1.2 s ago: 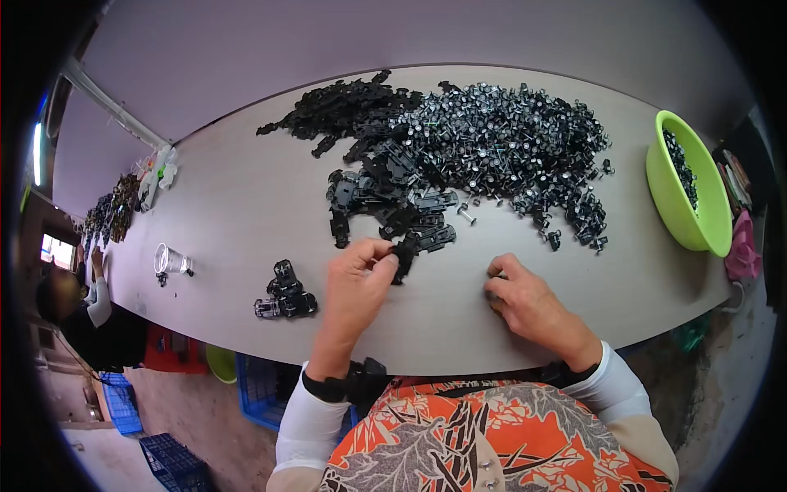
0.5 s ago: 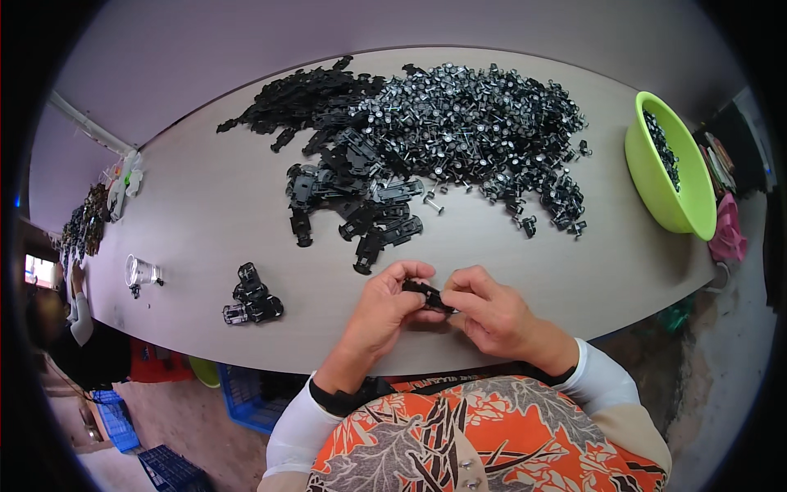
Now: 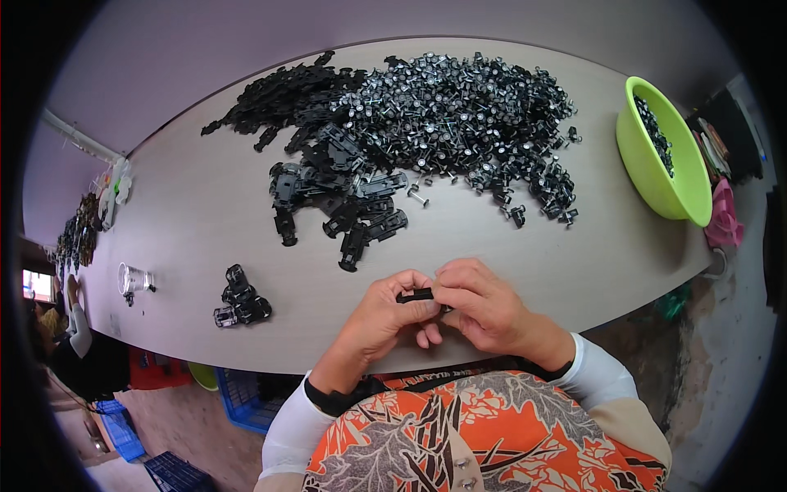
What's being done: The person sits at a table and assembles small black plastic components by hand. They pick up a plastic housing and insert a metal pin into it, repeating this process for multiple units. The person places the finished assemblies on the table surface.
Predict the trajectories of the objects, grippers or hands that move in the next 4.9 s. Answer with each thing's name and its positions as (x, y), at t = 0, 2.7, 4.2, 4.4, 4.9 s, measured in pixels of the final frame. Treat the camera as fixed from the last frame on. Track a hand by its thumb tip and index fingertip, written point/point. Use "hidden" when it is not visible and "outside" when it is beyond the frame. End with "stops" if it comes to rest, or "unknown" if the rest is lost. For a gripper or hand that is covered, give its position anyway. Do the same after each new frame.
black plastic toy car chassis: (421, 296) (347, 333) (248, 347) stops
black plastic toy car chassis: (354, 247) (354, 247) (390, 287) (387, 286) (412, 279)
metal axle with wheels: hidden hidden (448, 235) (459, 256) (436, 289)
left hand: (435, 296)/(436, 294) (352, 331)/(329, 332) (391, 271)/(386, 261) (393, 269)/(392, 256) (408, 273)/(407, 263)
right hand: (448, 309)/(437, 291) (453, 272)/(437, 258) (453, 241)/(449, 233) (463, 261)/(464, 255) (441, 302)/(434, 282)

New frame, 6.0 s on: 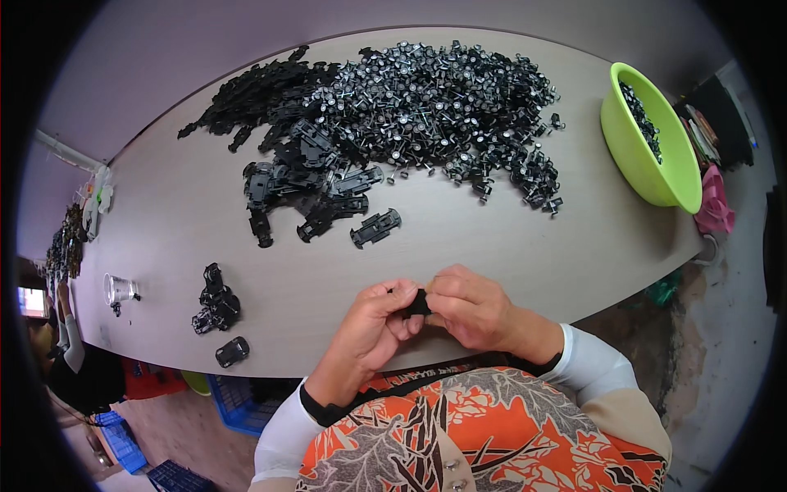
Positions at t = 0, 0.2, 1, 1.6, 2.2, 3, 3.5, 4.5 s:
black plastic toy car chassis: (416, 303) (433, 293) (415, 291) (420, 301) (383, 318) (261, 309) stops
black plastic toy car chassis: (375, 228) (375, 228) (375, 228) (375, 228) (375, 228) (375, 228) (385, 248) (389, 282)
metal axle with wheels: hidden hidden hidden hidden hidden hidden (489, 206) (416, 284)
left hand: (410, 280)/(415, 291) (418, 279)/(425, 281) (399, 273)/(429, 276) (410, 289)/(415, 303) (395, 324)/(370, 320) (361, 253)/(350, 227) (383, 258)/(380, 234) (393, 294)/(387, 266)
right hand: (429, 316)/(426, 299) (444, 291)/(447, 262) (440, 292)/(435, 288) (438, 307)/(439, 309) (427, 310)/(401, 300) (458, 180)/(451, 176) (493, 212)/(486, 204) (442, 289)/(428, 269)

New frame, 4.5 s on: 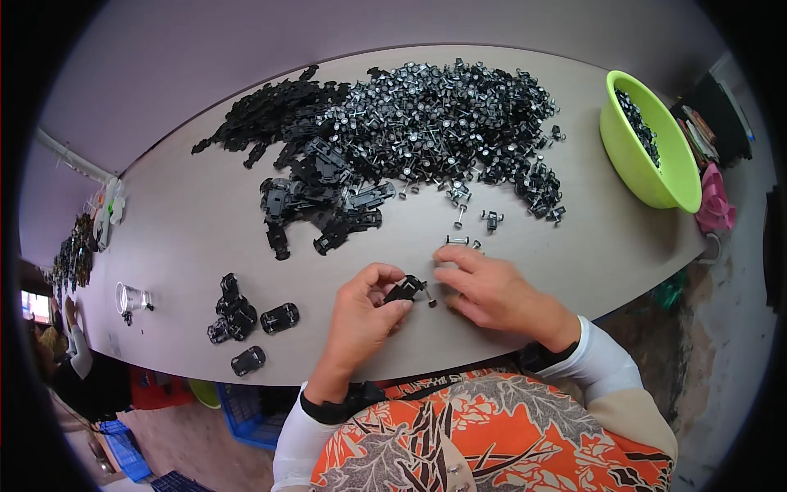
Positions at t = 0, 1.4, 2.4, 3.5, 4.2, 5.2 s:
black plastic toy car chassis: (402, 292) (416, 298) (428, 299) (425, 305) (407, 322) hidden
metal axle with wheels: (492, 219) (492, 219) (497, 226) (434, 303) hidden hidden
left hand: (406, 304)/(400, 277) (416, 294)/(415, 290) (421, 286)/(429, 282) (418, 301)/(434, 293) (419, 322)/(406, 324) (313, 272)/(306, 264)
right hand: (453, 298)/(439, 279) (439, 308)/(421, 285) (501, 234)/(503, 231) (452, 313)/(444, 309) (431, 341)/(413, 328) (465, 291)/(448, 275)

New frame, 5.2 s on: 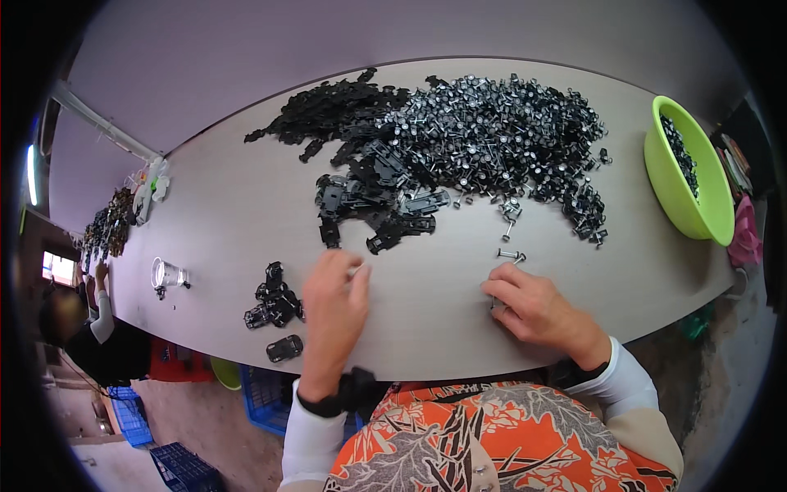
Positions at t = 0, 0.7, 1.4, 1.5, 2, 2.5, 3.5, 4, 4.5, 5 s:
black plastic toy car chassis: (386, 236) (457, 285) (472, 314) (473, 316) (473, 319) (475, 307) (472, 312) (469, 323) (437, 326) (275, 323)
metal axle with wheels: (494, 303) (483, 310) (490, 316) (491, 318) (486, 313) (480, 307) hidden hidden hidden hidden
left hand: (361, 270)/(356, 261) (461, 304)/(453, 282) (470, 296)/(476, 306) (471, 297)/(478, 309) (469, 297)/(476, 308) (464, 295)/(468, 298) (457, 299)/(476, 309) (462, 306)/(471, 322) (436, 326)/(422, 325) (300, 313)/(280, 315)
right hand: (505, 303)/(492, 285) (489, 321)/(482, 299) (496, 322)/(488, 305) (496, 324)/(487, 306) (491, 331)/(491, 318) (578, 257)/(573, 241) (492, 322)/(489, 316) (481, 337)/(486, 330) (488, 316)/(475, 304) (518, 260)/(520, 240)

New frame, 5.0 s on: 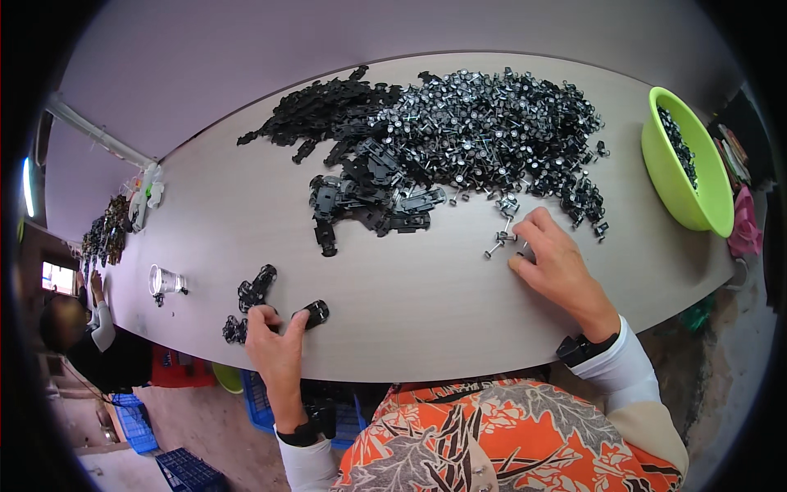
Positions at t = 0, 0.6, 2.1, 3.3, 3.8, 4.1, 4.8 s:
black plastic toy car chassis: hidden hidden (468, 273) (476, 290) (471, 279) stops
metal axle with wheels: hidden hidden (511, 275) (487, 294) (481, 282) (485, 280) hidden
metal axle with wheels: hidden hidden hidden hidden hidden (570, 242) (478, 281)
left hand: (299, 316)/(279, 319) (291, 299)/(266, 280) (463, 262)/(462, 253) (470, 265)/(472, 279) (464, 263)/(469, 266) (463, 262)/(473, 267) (464, 259)/(480, 270)
right hand: (518, 257)/(519, 236) (522, 251)/(526, 239) (512, 283)/(511, 258) (486, 304)/(489, 275) (556, 249)/(553, 231) (570, 248)/(570, 235) (488, 290)/(486, 282)

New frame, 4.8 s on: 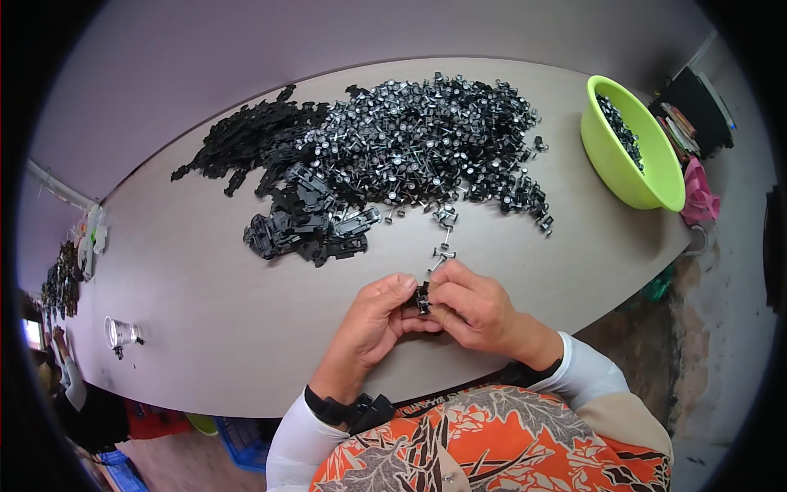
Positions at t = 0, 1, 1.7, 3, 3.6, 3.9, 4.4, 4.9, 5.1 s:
black plastic toy car chassis: (421, 298) (399, 325) (322, 373) hidden hidden hidden hidden hidden hidden
black plastic toy car chassis: (432, 319) (432, 319) (432, 319) (402, 283) (391, 287) (401, 293) (402, 295) (406, 291) (409, 301)
metal axle with wheels: hidden (437, 265) (437, 265) (459, 294) (458, 291) (457, 292) (455, 292) (426, 295) (424, 303)
left hand: (407, 277)/(426, 285) (418, 327)/(394, 326) (310, 374)/(302, 374) (405, 295)/(399, 275) (391, 280)/(386, 264) (400, 280)/(400, 280) (411, 294)/(407, 286) (405, 282)/(408, 287) (404, 282)/(411, 293)
right hand: (437, 305)/(434, 298) (428, 337)/(412, 322) (463, 265)/(460, 252) (465, 306)/(460, 291) (462, 301)/(458, 286) (460, 307)/(453, 290) (461, 308)/(458, 287) (434, 308)/(416, 277) (429, 313)/(413, 284)

